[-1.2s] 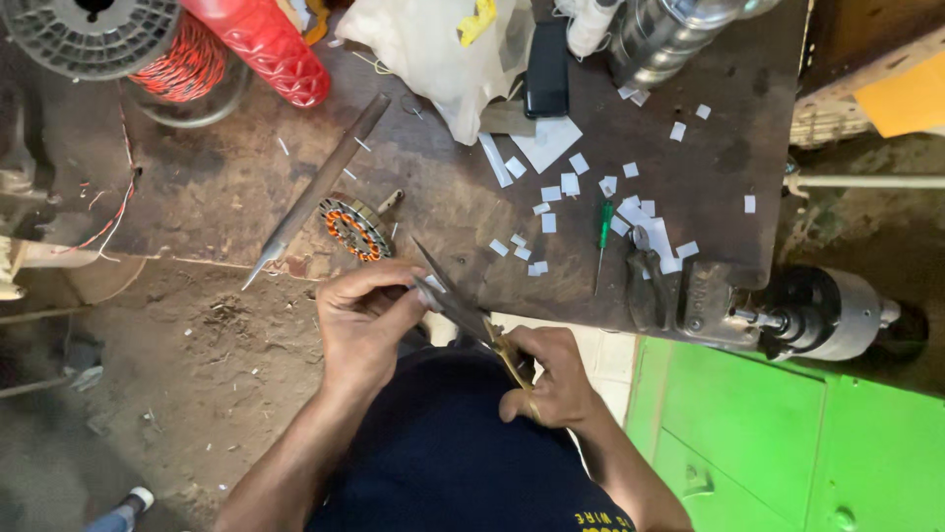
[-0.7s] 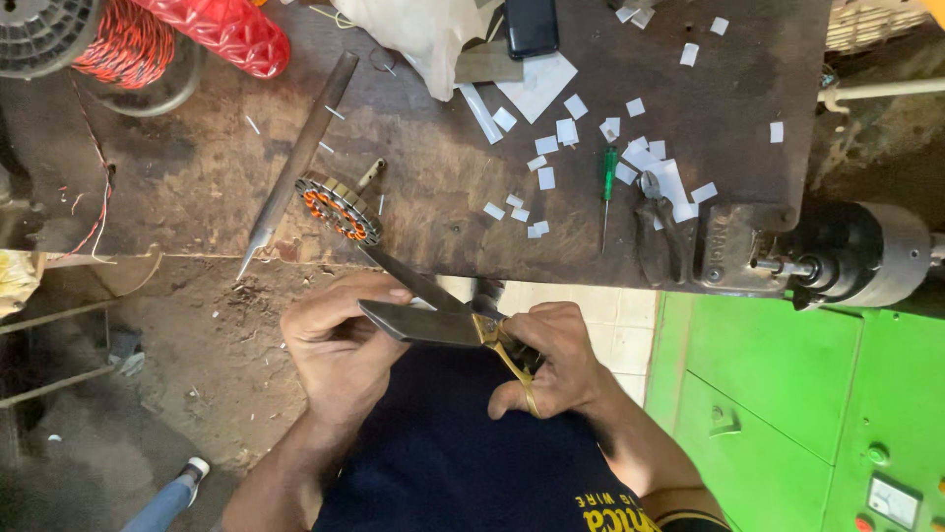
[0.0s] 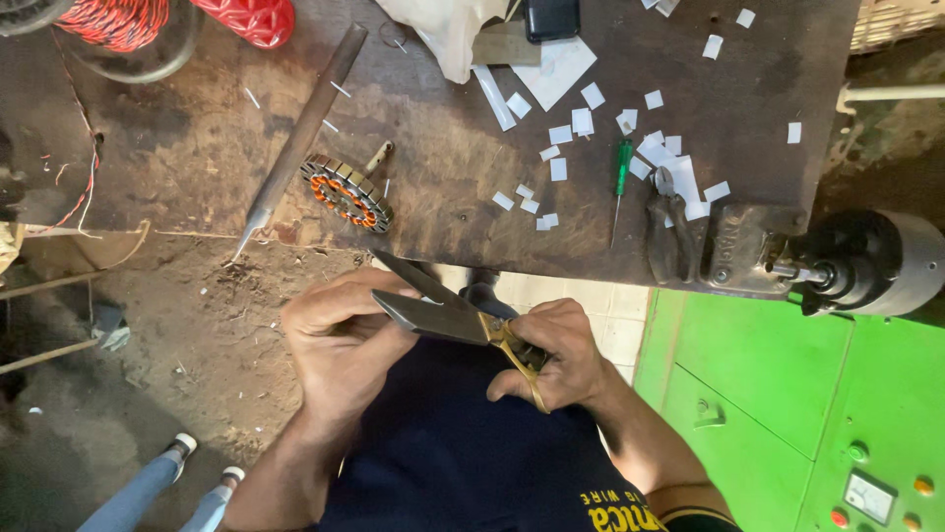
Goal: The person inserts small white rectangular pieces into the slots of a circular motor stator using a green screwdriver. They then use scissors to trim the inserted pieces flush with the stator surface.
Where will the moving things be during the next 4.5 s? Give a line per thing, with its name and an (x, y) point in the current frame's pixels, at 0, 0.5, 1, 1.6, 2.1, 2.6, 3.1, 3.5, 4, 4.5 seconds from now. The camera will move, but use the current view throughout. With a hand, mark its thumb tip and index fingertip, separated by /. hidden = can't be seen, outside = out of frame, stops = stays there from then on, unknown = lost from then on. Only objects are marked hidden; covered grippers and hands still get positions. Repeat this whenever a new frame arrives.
brass-handled scissors: (475, 324) (456, 264) (421, 188) stops
small folded white paper piece: (427, 300) (393, 261) (310, 302) (297, 293) (320, 268) (372, 262) (377, 261) (341, 262) (324, 255) (321, 243)
black phone: (552, 15) (552, 15) (552, 15) (552, 15) (552, 15) (552, 15) (552, 15) (552, 15) outside outside
grey sandpaper piece: (505, 46) (505, 46) (505, 46) (505, 46) (505, 46) (505, 46) (535, 36) (544, 49) (551, 59) (555, 66)
left hand: (421, 314)/(411, 296) (394, 268)/(389, 249) (315, 309)/(313, 288) (297, 296)/(292, 283) (322, 271)/(318, 259) (370, 274)/(363, 253) (377, 270)/(370, 250) (344, 266)/(336, 245) (324, 264)/(317, 244) (327, 239)/(322, 227)
right hand: (489, 405)/(509, 343) (464, 311)/(486, 294) (457, 221)/(459, 209) (530, 210)/(552, 174) (597, 123)/(604, 99) (537, 87)/(559, 57) (471, 100)/(479, 59) (477, 83)/(495, 45) (548, 2)/outside outside

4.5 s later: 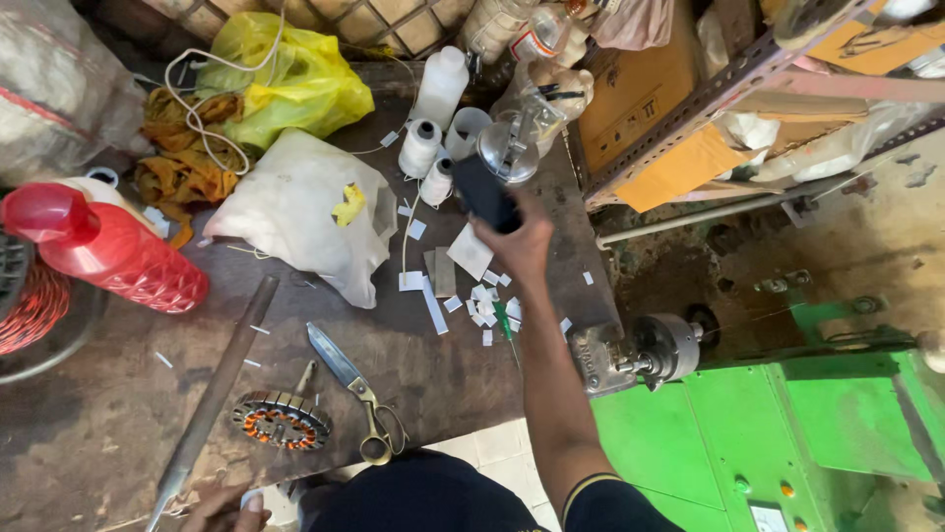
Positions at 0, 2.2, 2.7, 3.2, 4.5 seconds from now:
rolled white insulation sheet: hidden outside outside (295, 215) (385, 235)
right hand: (479, 215)/(504, 184) outside outside (327, 374)/(372, 310) (446, 399)/(467, 347)

